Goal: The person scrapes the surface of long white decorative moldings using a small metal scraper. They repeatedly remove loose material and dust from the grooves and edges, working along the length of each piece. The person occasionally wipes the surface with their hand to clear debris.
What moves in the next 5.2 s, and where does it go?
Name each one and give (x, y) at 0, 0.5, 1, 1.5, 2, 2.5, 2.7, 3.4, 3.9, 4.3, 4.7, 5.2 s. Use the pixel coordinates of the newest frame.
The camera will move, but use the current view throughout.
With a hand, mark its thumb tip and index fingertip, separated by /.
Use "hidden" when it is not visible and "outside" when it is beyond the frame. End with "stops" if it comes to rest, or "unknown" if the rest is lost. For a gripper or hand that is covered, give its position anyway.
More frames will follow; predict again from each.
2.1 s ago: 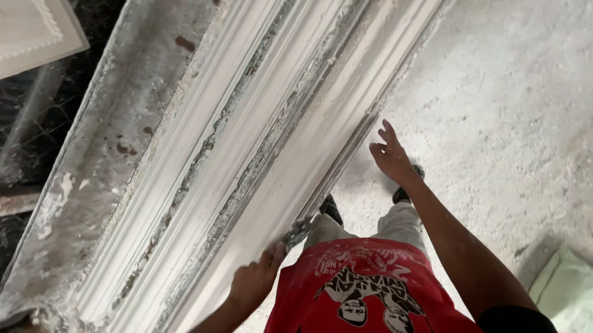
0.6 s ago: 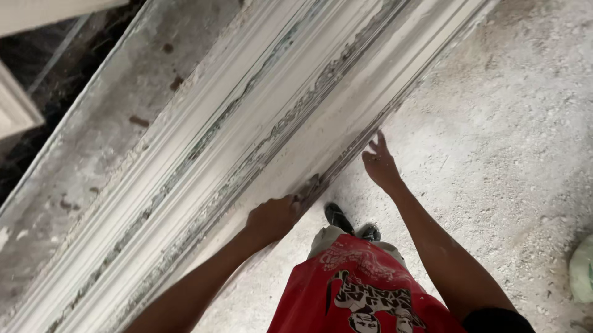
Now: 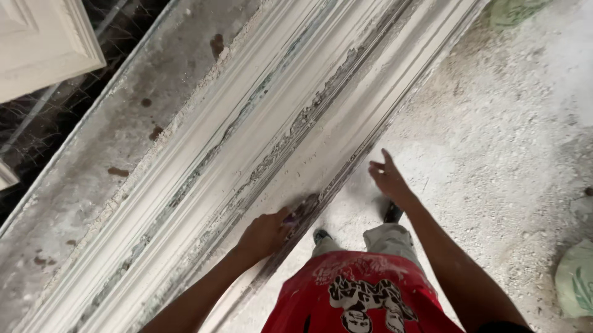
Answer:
small metal scraper with purple handle: (298, 212) (309, 203) (304, 209) (347, 154) (373, 132) (346, 175) (433, 63) (392, 110) (387, 114) (461, 21) (421, 70) outside
left hand: (294, 224)/(291, 209) (304, 217)/(302, 205) (299, 220)/(299, 208) (343, 169)/(348, 147) (365, 144)/(368, 131) (330, 200)/(339, 179) (420, 86)/(420, 76) (394, 120)/(385, 120) (385, 130)/(375, 129) (451, 40)/(447, 45) (418, 89)/(408, 81) outside
right hand: (366, 165)/(381, 143) (381, 138)/(395, 108) (382, 136)/(393, 105) (387, 126)/(390, 98) (394, 119)/(405, 91) (399, 124)/(398, 96) (423, 100)/(416, 84) (457, 40)/(468, 4) (464, 37)/(466, 6) (477, 23)/(473, 4) outside outside

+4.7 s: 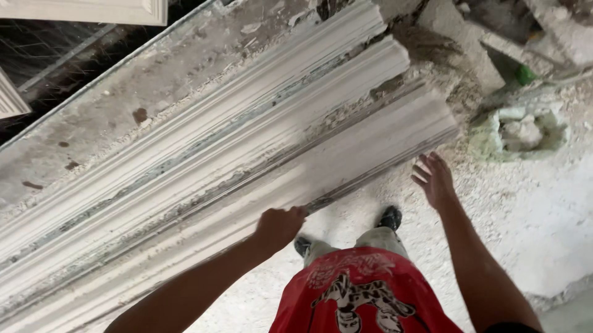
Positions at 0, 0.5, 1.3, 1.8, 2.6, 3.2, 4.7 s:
small metal scraper with purple handle: (314, 205) (425, 145) (382, 174) (386, 173) (422, 181) (298, 238) outside
left hand: (301, 222)/(299, 211) (408, 155)/(403, 158) (366, 185)/(368, 177) (373, 180)/(373, 175) (392, 199)/(393, 199) (301, 245)/(314, 247) outside
right hand: (426, 148)/(429, 143) (449, 140)/(426, 138) (437, 135)/(427, 132) (467, 135)/(444, 135) (457, 150)/(436, 147) (334, 224)/(343, 217) outside

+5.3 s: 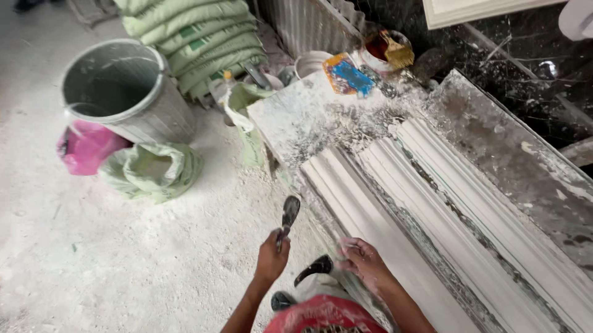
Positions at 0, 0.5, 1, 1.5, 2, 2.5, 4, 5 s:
small metal scraper with purple handle: (287, 220) (346, 173) (356, 177) (360, 179) (362, 179) (365, 165) (369, 161) (384, 155)
left hand: (286, 236)/(284, 229) (335, 185)/(335, 176) (342, 189)/(346, 178) (347, 191)/(351, 184) (348, 193)/(348, 187) (351, 169)/(349, 171) (357, 168)/(362, 160) (373, 161)/(375, 157)
right hand: (345, 246)/(344, 242) (387, 168)/(384, 161) (367, 172)/(371, 176) (379, 164)/(378, 177) (386, 176)/(398, 178) (384, 169)/(386, 169) (407, 170)/(408, 172) (392, 157)/(397, 162)

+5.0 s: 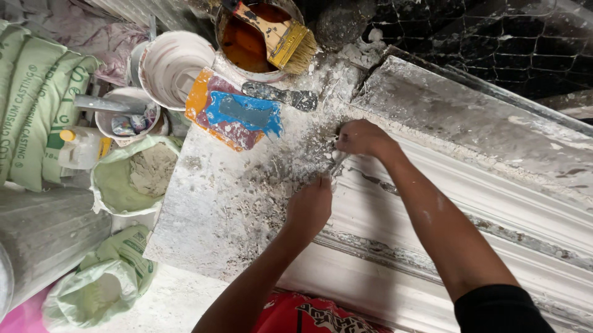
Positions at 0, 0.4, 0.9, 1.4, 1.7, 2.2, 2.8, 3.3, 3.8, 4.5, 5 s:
small metal scraper with purple handle: (334, 169) (336, 171) (348, 157) (343, 163) (354, 149) (339, 158) (324, 167) (311, 175) (330, 150) (270, 217) (270, 209)
left hand: (327, 188)/(324, 175) (326, 194)/(325, 179) (349, 175)/(339, 177) (334, 185)/(329, 175) (354, 172)/(348, 176) (333, 176)/(329, 169) (364, 123)/(356, 124) (298, 200)/(303, 180) (323, 169)/(327, 158) (255, 243)/(264, 226) (248, 222)/(260, 215)
right hand: (340, 148)/(346, 147) (350, 147)/(356, 149) (363, 138)/(361, 117) (361, 140)/(361, 130) (363, 141)/(361, 130) (368, 147)/(369, 138) (369, 154)/(372, 148) (367, 156)/(369, 149) (366, 151)/(369, 145) (319, 210)/(325, 196) (340, 194)/(345, 188)

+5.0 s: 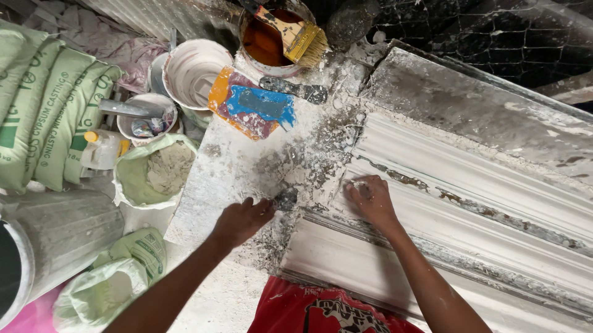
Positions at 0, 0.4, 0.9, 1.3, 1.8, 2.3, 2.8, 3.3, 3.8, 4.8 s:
small metal scraper with purple handle: (281, 202) (299, 195) (313, 189) (319, 176) (265, 191) (271, 187) (166, 187) (188, 171) (179, 154) hidden
left hand: (260, 214)/(271, 207) (276, 207)/(287, 198) (298, 207)/(304, 196) (305, 197)/(311, 187) (253, 212)/(259, 200) (266, 210)/(270, 196) (173, 191)/(169, 188) (196, 179)/(198, 175) (194, 167)/(176, 162) (171, 177)/(171, 173)
right hand: (348, 187)/(352, 182) (350, 188)/(355, 184) (352, 196)/(357, 191) (348, 192)/(352, 187) (327, 183)/(336, 168) (294, 172)/(287, 159) (238, 171)/(225, 155) (294, 185)/(287, 178) (300, 194)/(293, 189) (298, 204)/(291, 197)

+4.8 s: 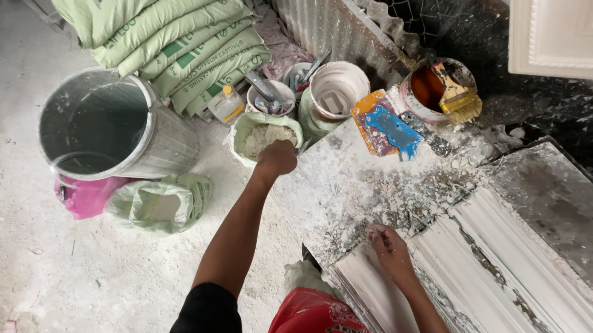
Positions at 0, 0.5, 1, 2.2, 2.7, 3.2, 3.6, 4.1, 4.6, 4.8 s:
small metal scraper with purple handle: hidden hidden (353, 192) outside (489, 313) outside (448, 255) (423, 216) (320, 174) (279, 147)
left hand: (288, 155)/(287, 152) (270, 165)/(269, 168) (340, 211)/(347, 185) (399, 297)/(399, 274) (463, 309)/(467, 285) (484, 324)/(484, 316) (416, 245)/(421, 242) (420, 226)/(413, 206) (324, 185)/(327, 191) (288, 158)/(283, 150)
right hand: (374, 236)/(370, 227) (384, 246)/(380, 238) outside outside outside/(494, 315) outside/(512, 329) (454, 270)/(450, 249) (428, 239)/(443, 218) (423, 307)/(425, 279) (427, 325)/(428, 304)

